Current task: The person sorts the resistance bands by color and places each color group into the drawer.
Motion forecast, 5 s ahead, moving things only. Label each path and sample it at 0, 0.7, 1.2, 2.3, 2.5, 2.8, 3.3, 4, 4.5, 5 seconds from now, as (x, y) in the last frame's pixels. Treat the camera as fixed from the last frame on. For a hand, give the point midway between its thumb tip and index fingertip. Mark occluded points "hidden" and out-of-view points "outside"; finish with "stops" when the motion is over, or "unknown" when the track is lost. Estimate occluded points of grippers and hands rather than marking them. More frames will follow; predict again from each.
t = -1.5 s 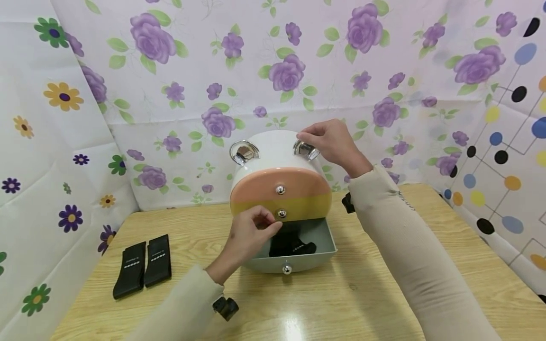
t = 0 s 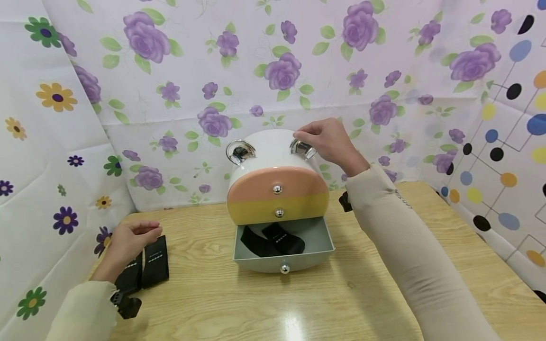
black sock with white print: (155, 261) (155, 261) (155, 260) (183, 239) (190, 223) (202, 216) (227, 214) (253, 228) (259, 246) (267, 241)
left hand: (162, 226) (154, 236) (152, 239) (173, 219) (180, 208) (190, 195) (220, 191) (246, 207) (256, 230) (250, 226)

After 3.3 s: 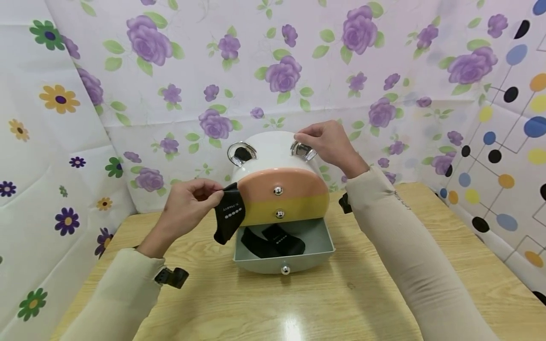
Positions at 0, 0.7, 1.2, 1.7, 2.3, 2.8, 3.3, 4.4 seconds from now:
black sock with white print: (229, 214) (254, 229) (260, 247) (268, 242) (271, 241) (275, 245) (268, 243) (268, 243)
left hand: (221, 192) (247, 209) (257, 231) (251, 227) (240, 228) (269, 239) (220, 223) (151, 235)

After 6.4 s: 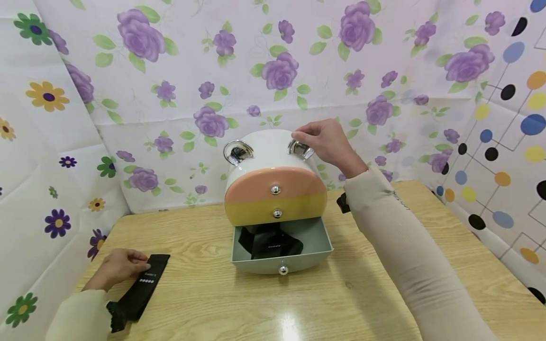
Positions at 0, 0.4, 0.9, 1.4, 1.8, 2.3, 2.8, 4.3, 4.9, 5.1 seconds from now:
black sock with white print: (143, 286) (153, 284) (179, 255) (208, 236) (221, 218) (255, 217) (282, 225) (300, 241) (297, 236) (297, 236)
left hand: (149, 260) (158, 255) (180, 235) (198, 215) (208, 203) (238, 204) (267, 211) (284, 234) (266, 232) (259, 237)

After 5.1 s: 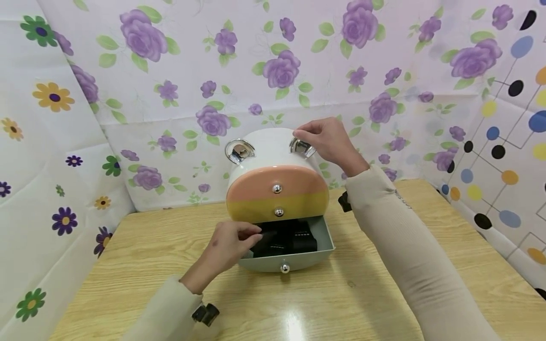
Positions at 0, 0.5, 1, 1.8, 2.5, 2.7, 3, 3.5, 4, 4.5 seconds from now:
gray-green drawer with silver knob: (284, 255) (284, 255) (284, 255) (284, 255) (283, 251) (283, 250) (282, 247) (282, 244) (282, 241) (281, 237)
left hand: (261, 235) (278, 278) (283, 278) (283, 271) (283, 266) (282, 264) (284, 261) (283, 256) (283, 252) (282, 248)

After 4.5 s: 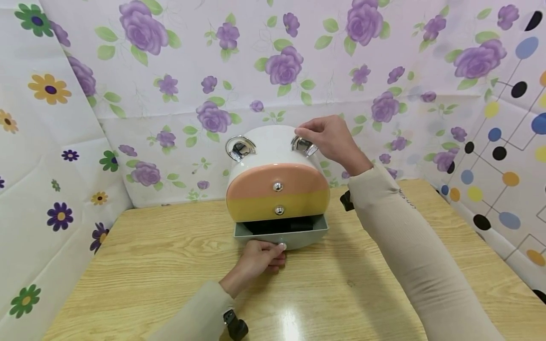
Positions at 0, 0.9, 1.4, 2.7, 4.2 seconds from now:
left hand: (282, 247) (283, 244) (284, 244) (282, 235) unknown

